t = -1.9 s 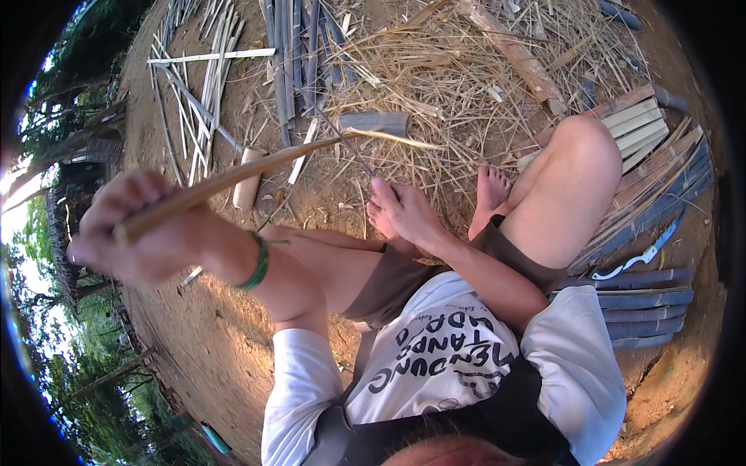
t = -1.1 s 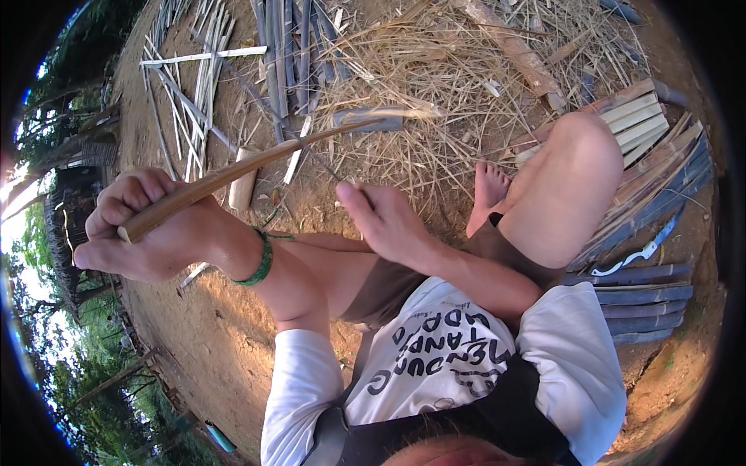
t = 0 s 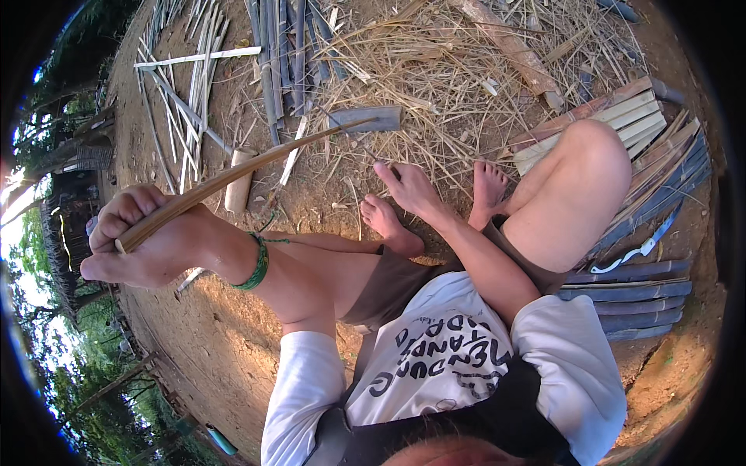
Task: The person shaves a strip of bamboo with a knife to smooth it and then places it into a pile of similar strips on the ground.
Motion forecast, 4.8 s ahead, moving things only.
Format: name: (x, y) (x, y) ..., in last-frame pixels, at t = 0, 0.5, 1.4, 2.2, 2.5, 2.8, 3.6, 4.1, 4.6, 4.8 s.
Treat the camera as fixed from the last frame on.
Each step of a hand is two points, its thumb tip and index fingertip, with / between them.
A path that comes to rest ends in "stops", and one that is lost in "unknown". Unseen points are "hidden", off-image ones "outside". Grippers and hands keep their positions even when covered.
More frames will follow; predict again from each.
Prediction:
long brown bamboo strip: (251, 165) (245, 167) (242, 154) (249, 173) (258, 175) (266, 170) (261, 141) (246, 148) stops
long knife with wooden handle: (359, 143) (390, 149) (227, 171) (239, 182) (230, 192) (250, 183) (294, 150) (345, 129) (394, 135) (377, 134)
left hand: (87, 289)/(121, 229) (83, 262)/(115, 232) (84, 224)/(117, 181) (102, 243)/(140, 212) (106, 244)/(145, 219) (106, 244)/(144, 217) (83, 212)/(118, 189) (78, 199)/(111, 181) (81, 194)/(110, 179) (84, 191)/(113, 174)
right hand: (381, 166)/(395, 185) (400, 163)/(411, 190) (299, 210)/(328, 233) (309, 229)/(338, 245) (317, 223)/(340, 233) (332, 207)/(349, 220) (343, 196)/(365, 222) (366, 152)/(383, 181) (401, 151)/(412, 183) (388, 150)/(401, 182)

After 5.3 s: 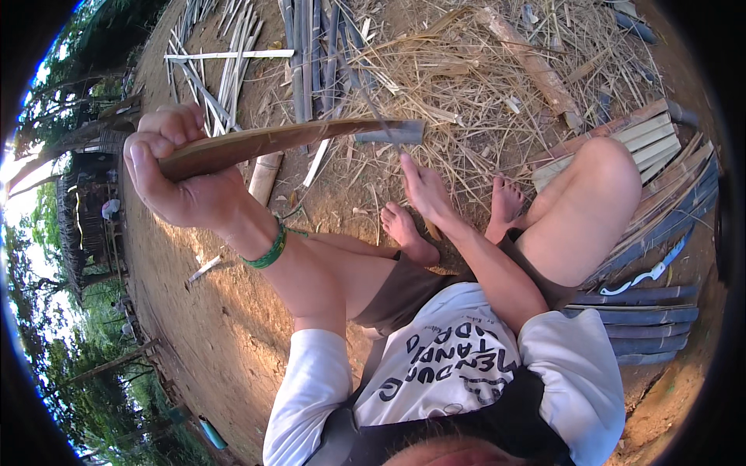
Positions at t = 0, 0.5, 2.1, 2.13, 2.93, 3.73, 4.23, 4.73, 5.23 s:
long brown bamboo strip: (283, 137) (297, 138) (297, 126) (297, 126) (302, 147) (300, 150) (276, 139) (267, 156) (283, 152)
long knife with wooden handle: (387, 130) (382, 124) (333, 148) (334, 147) (385, 147) (411, 160) (420, 154) (378, 142) (345, 169)
left hand: (134, 155)/(162, 153) (142, 162)/(177, 163) (118, 150)/(148, 152) (117, 148)/(148, 151) (135, 171)/(171, 190) (130, 174)/(161, 174) (116, 162)/(140, 142) (115, 199)/(149, 196) (138, 189)/(163, 198)
right hand: (405, 161)/(412, 190) (394, 152)/(405, 190) (375, 191)/(390, 220) (375, 190)/(390, 219) (402, 174)/(411, 203) (420, 174)/(429, 201) (434, 174)/(440, 195) (395, 184)/(401, 194) (368, 200)/(379, 203)

